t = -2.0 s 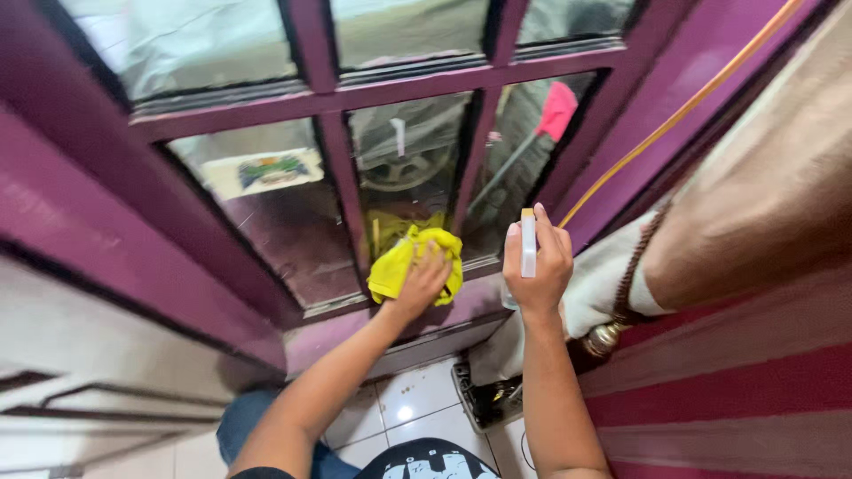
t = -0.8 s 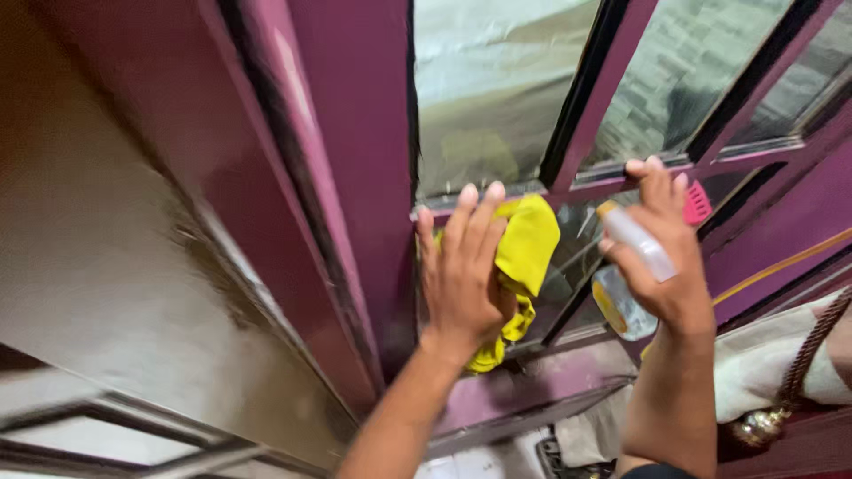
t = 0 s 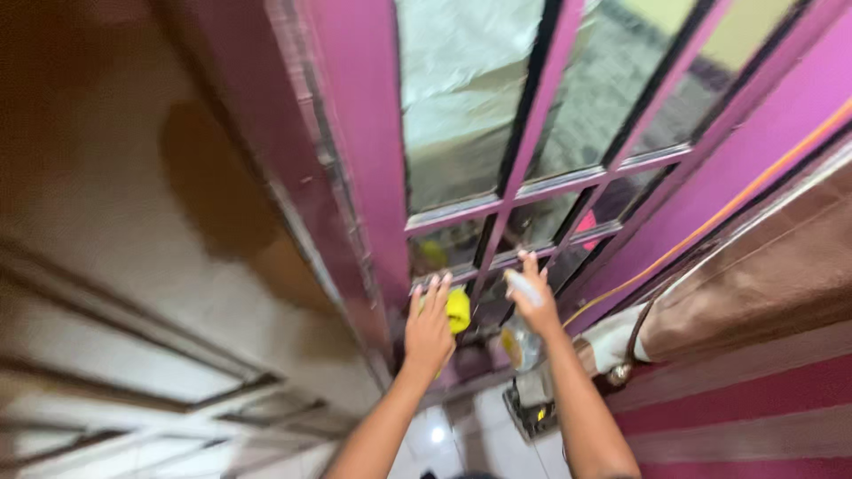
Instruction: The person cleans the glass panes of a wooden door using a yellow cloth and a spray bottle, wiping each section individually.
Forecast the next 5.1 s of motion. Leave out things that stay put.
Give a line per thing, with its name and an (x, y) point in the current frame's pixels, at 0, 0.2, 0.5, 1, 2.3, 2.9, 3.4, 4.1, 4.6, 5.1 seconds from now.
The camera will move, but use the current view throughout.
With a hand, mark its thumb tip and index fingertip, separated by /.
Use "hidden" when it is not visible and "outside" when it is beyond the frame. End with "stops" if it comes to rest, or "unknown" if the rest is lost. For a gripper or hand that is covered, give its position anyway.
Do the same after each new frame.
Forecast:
yellow cloth: (455, 313) (454, 329) (446, 335) (460, 341) (413, 237) (410, 274) (399, 283) (461, 200) (444, 157) (416, 218)
clear spray bottle: (522, 323) (521, 336) (516, 347) (526, 348) (523, 262) (489, 249) (491, 272) (567, 253) (565, 260) (557, 212)
left hand: (445, 323)/(442, 293) (445, 333)/(439, 302) (438, 336)/(434, 308) (448, 347)/(444, 321) (414, 243)/(405, 239) (430, 277)/(399, 273) (429, 269)/(412, 250) (530, 219)/(505, 152) (492, 153)/(464, 126) (457, 205)/(432, 175)
right hand: (513, 290)/(507, 273) (508, 308)/(506, 286) (501, 318)/(500, 297) (506, 327)/(504, 309) (513, 235)/(504, 233) (478, 207)/(465, 226) (479, 235)/(468, 244) (565, 215)/(557, 213) (536, 236)/(551, 225) (517, 200)/(540, 177)

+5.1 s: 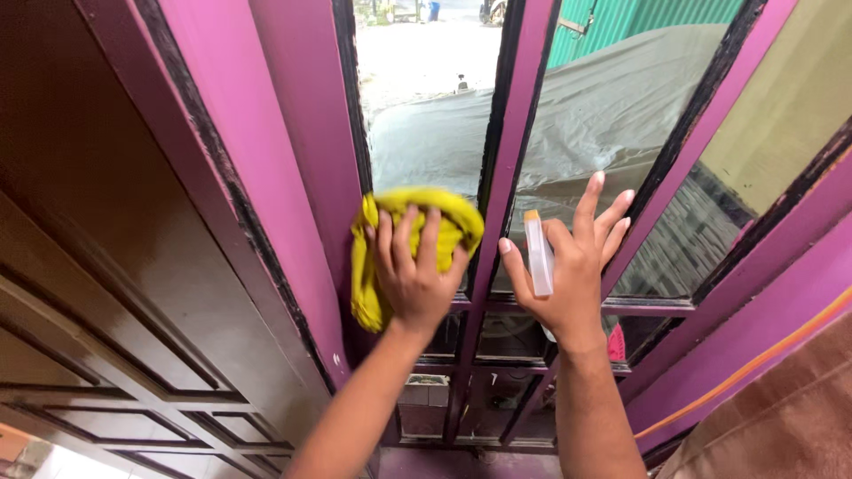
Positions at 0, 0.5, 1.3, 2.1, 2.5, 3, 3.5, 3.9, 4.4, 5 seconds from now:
yellow cloth: (413, 246) (412, 263) (419, 238) (416, 180) (435, 250) (414, 216) (407, 279) (413, 281) (430, 292) (436, 287)
clear spray bottle: (541, 266) (540, 276) (553, 264) (552, 264) (558, 262) (558, 262) (558, 265) stops
left hand: (453, 243)/(433, 211) (460, 259)/(435, 232) (475, 242)/(457, 208) (466, 183)/(461, 138) (476, 256)/(465, 221) (447, 232)/(448, 200) (436, 282)/(438, 260) (447, 297)/(423, 277) (461, 307)/(453, 286) (464, 299)/(444, 274)
right hand: (504, 247)/(531, 232) (507, 257)/(526, 237) (519, 244)/(545, 229) (520, 243)/(542, 238) stops

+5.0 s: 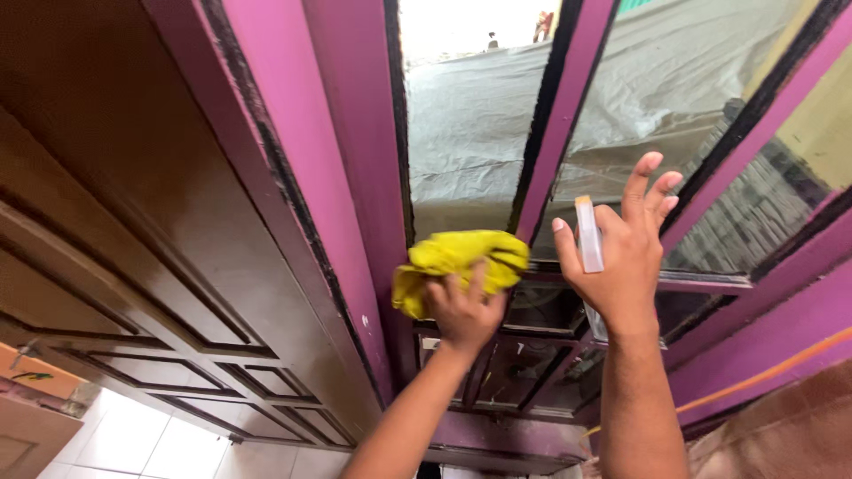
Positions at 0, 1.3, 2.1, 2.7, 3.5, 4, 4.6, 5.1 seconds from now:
yellow cloth: (457, 266) (464, 267) (439, 255) (453, 261) (458, 258) (458, 249) (464, 219) (473, 209)
left hand: (486, 279)/(465, 253) (486, 281)/(468, 247) (469, 274)/(446, 246) (478, 273)/(459, 244) (498, 284)/(490, 255) (505, 273)/(490, 242) (512, 238)/(485, 201) (525, 235)/(512, 179)

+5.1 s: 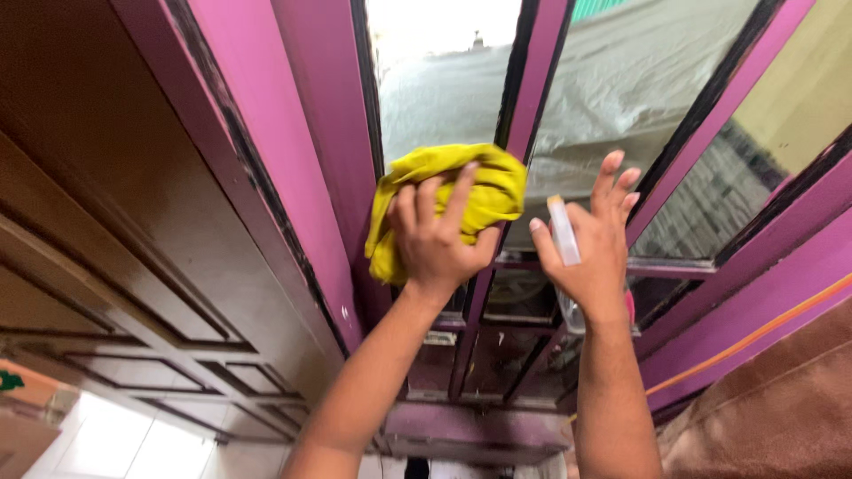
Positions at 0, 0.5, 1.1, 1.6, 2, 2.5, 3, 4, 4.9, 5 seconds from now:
yellow cloth: (443, 200) (456, 203) (458, 199) (460, 137) (481, 100) (443, 234) (444, 233) (442, 240) (558, 226) (547, 244)
clear spray bottle: (566, 247) (563, 251) (566, 250) (570, 252) (569, 251) (567, 255) (601, 264) (599, 297) (669, 312) (690, 315)
left hand: (495, 224)/(480, 169) (506, 226)/(484, 170) (513, 222)/(498, 167) (524, 168)/(481, 101) (555, 155)/(527, 62) (489, 258)/(480, 213) (494, 251)/(476, 216) (493, 254)/(474, 223) (599, 259)/(623, 212) (587, 272)/(610, 229)
right hand: (535, 226)/(551, 214) (535, 228)/(552, 219) (539, 229)/(555, 219) (543, 228)/(559, 216) (542, 229)/(557, 217) (539, 233)/(556, 231) (603, 220)/(594, 218) (613, 242)/(586, 257) (670, 265)/(683, 246) (685, 269)/(700, 248)

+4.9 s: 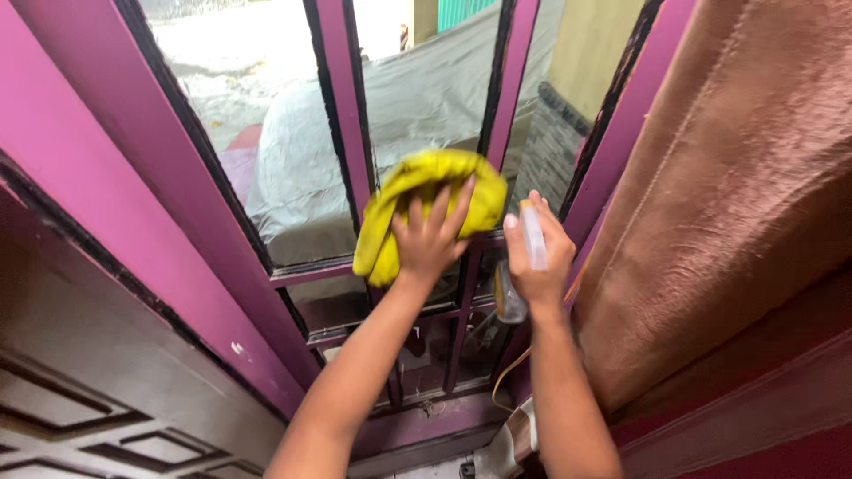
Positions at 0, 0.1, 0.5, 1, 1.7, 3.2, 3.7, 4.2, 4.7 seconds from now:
yellow cloth: (426, 206) (422, 225) (430, 166) (441, 170) (431, 160) (435, 137) (435, 89) (440, 63) (444, 188)
clear spray bottle: (522, 262) (533, 261) (560, 210) (567, 164) (552, 153) (557, 159) (556, 158) (553, 163) (559, 165)
left hand: (471, 230)/(472, 183) (467, 244)/(468, 201) (486, 190)/(466, 130) (502, 192)/(475, 133) (495, 175)/(459, 121) (505, 158)/(465, 103) (508, 127)/(474, 59) (520, 93)/(490, 13) (506, 202)/(486, 147)
right hand: (512, 221)/(524, 203) (520, 221)/(530, 201) (554, 168)/(553, 148) (542, 130)/(544, 110) (516, 133)/(531, 134) (520, 140)/(539, 141) (521, 134)/(537, 138) (514, 143)/(538, 146) (518, 142)/(540, 148)

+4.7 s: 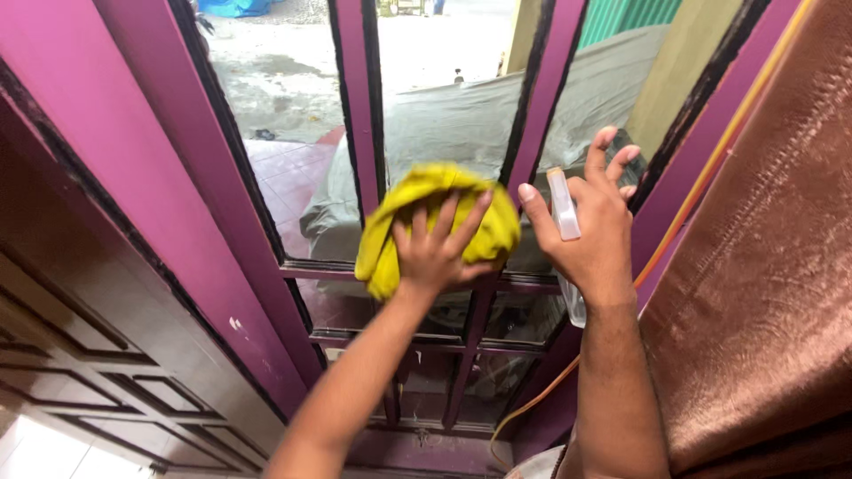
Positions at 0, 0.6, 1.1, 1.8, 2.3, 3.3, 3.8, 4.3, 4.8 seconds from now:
yellow cloth: (437, 224) (427, 261) (408, 255) (429, 257) (432, 217) (434, 236) (436, 271) (428, 272) (489, 245)
clear spray bottle: (566, 228) (570, 231) (571, 229) (570, 239) (566, 236) (563, 242) (577, 266) (595, 290) (617, 283)
left hand: (505, 253)/(490, 189) (470, 300)/(469, 249) (449, 281)/(456, 230) (469, 282)/(476, 231) (463, 249)/(474, 198) (465, 263)/(475, 208) (458, 301)/(473, 247) (453, 299)/(462, 245) (530, 296)/(525, 242)
right hand: (521, 192)/(550, 203) (533, 190)/(561, 202) (533, 191)/(558, 205) (532, 202)/(557, 213) (528, 198)/(553, 203) (527, 206)/(552, 214) (556, 223)/(561, 214) (580, 247)/(578, 268) (637, 225)/(602, 232)

